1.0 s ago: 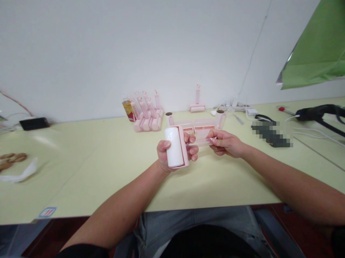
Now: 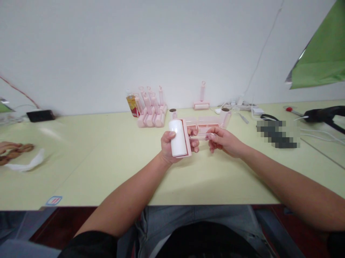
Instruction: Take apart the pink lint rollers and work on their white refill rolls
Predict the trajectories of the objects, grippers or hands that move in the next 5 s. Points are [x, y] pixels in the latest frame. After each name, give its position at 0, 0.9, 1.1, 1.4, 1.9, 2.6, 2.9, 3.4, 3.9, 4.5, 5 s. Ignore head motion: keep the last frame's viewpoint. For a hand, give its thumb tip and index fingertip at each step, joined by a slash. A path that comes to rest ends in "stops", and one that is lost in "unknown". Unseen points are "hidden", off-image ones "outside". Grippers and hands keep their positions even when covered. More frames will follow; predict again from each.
pink lint roller with white roll: [182, 138] [181, 141] [183, 143] [182, 140] [177, 137] [179, 131] [181, 125] [196, 130] [202, 134] stops
translucent pink roller cover: [208, 130] [208, 130] [208, 130] [208, 130] [208, 130] [208, 130] [208, 130] [216, 131] [214, 130] [212, 124] [210, 128]
left hand: [175, 133]/[189, 134] [176, 137]/[191, 136] [178, 140]/[191, 136] [179, 133]/[193, 131] [172, 127]/[191, 125] [168, 121]/[187, 120] [186, 135]/[194, 127] [200, 145]/[196, 141] [201, 151]/[191, 152] [201, 152]/[199, 151] [201, 153]/[198, 153]
right hand: [209, 139]/[208, 137] [208, 146]/[206, 148] [209, 144]/[205, 144] [207, 147]/[205, 149] [211, 146]/[205, 140] [205, 145]/[203, 145] [199, 149]/[197, 151] [214, 132]/[213, 127] [212, 138]/[211, 130] [216, 126]/[214, 124] [214, 129]/[209, 126]

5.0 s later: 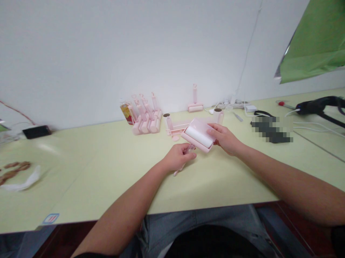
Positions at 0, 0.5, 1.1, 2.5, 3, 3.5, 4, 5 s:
pink lint roller with white roll: [197, 140] [197, 140] [198, 141] [195, 143] [193, 143] [190, 148] [188, 148] [138, 110]
translucent pink roller cover: [203, 130] [202, 131] [203, 133] [199, 140] [197, 141] [194, 148] [192, 148] [143, 110]
left hand: [196, 156]/[194, 156] [197, 156]/[194, 155] [196, 156]/[191, 157] [191, 145]/[194, 151] [195, 150]/[193, 152] [189, 145]/[184, 152] [186, 143]/[183, 151] [136, 105]/[132, 114]
right hand: [207, 131]/[203, 128] [206, 132]/[201, 129] [206, 133]/[201, 127] [201, 139]/[196, 139] [200, 139]/[197, 146] [197, 150]/[197, 156] [197, 152]/[195, 156] [195, 155]/[190, 153]

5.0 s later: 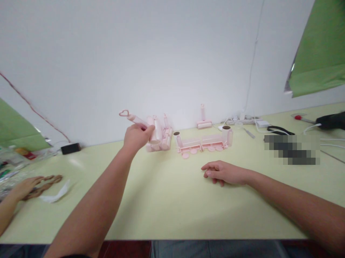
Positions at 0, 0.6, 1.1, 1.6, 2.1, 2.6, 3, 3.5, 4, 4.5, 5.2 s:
pink lint roller with white roll: [153, 130] [164, 110] [157, 112] [154, 123] stops
translucent pink roller cover: [157, 130] [165, 113] [158, 115] [154, 126] [153, 126] [154, 126] hidden hidden hidden hidden hidden
white refill roll: [225, 135] [225, 135] [225, 135] [225, 135] [225, 135] [225, 135] [225, 135] [225, 135] [225, 135] [226, 132] [225, 128]
left hand: [152, 127]/[149, 133] [166, 104]/[162, 102] [156, 105]/[153, 102] [153, 117]/[150, 108] [153, 117]/[148, 108] [153, 115]/[148, 107] [156, 104]/[152, 97] [201, 120]/[202, 118] [212, 133]/[213, 132] [223, 128]/[225, 127] [222, 123]/[222, 125]

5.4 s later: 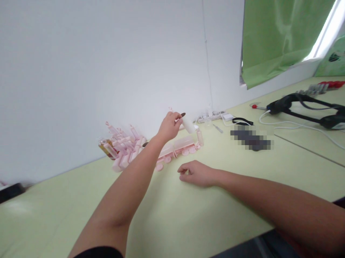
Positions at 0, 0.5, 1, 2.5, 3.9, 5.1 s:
white refill roll: [188, 123] [174, 172] [179, 187] [177, 186] [174, 184] [176, 186]
round pink end cap: [192, 150] [194, 157] [195, 165] [183, 168] [179, 169] hidden
left hand: [181, 120]/[182, 120] [167, 160]/[165, 159] [183, 174]/[179, 169] [181, 175]/[178, 169] [181, 176]/[177, 167] [181, 177]/[182, 175]
right hand: [182, 178]/[178, 174] [192, 161]/[191, 158] [193, 167]/[191, 160] [180, 171]/[175, 171] [181, 174]/[176, 170] [180, 178]/[176, 172]

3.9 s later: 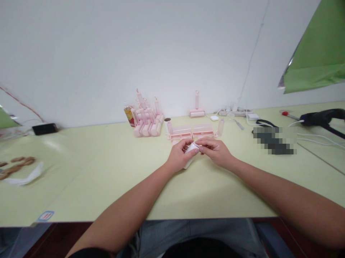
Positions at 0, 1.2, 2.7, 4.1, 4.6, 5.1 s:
left hand: [198, 151]/[195, 143] [199, 151]/[198, 151] stops
right hand: [199, 149]/[195, 145] [199, 151]/[194, 146] [199, 151]/[194, 147] [199, 152]/[199, 137] [200, 150]/[198, 152] [200, 152]/[195, 148]

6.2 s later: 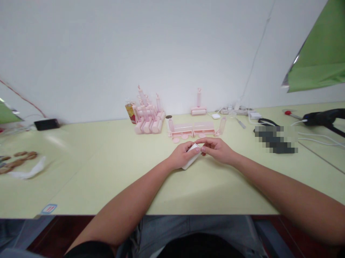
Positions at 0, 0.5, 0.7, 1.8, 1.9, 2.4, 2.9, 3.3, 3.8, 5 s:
white refill roll: [192, 156] [193, 158] [192, 159] [191, 156] [192, 156] [191, 157] [193, 159] [193, 159] [193, 160] [192, 147]
round pink end cap: [202, 135] [202, 135] [202, 135] [202, 135] [202, 135] [202, 135] [202, 135] [202, 135] hidden [205, 149]
left hand: [200, 149]/[200, 150] [201, 150]/[200, 155] [200, 146]/[201, 152] [197, 141]/[199, 148] [197, 143]/[199, 149] [198, 143]/[200, 150] [202, 149]/[202, 154] [202, 149]/[201, 154] [202, 148]/[200, 153] [185, 134]/[182, 138]
right hand: [200, 150]/[195, 145] [201, 149]/[197, 147] [201, 150]/[196, 146] [205, 143]/[211, 121] [202, 150]/[202, 127] [197, 162]/[191, 139] [199, 158]/[191, 142] [202, 144]/[196, 137] unknown

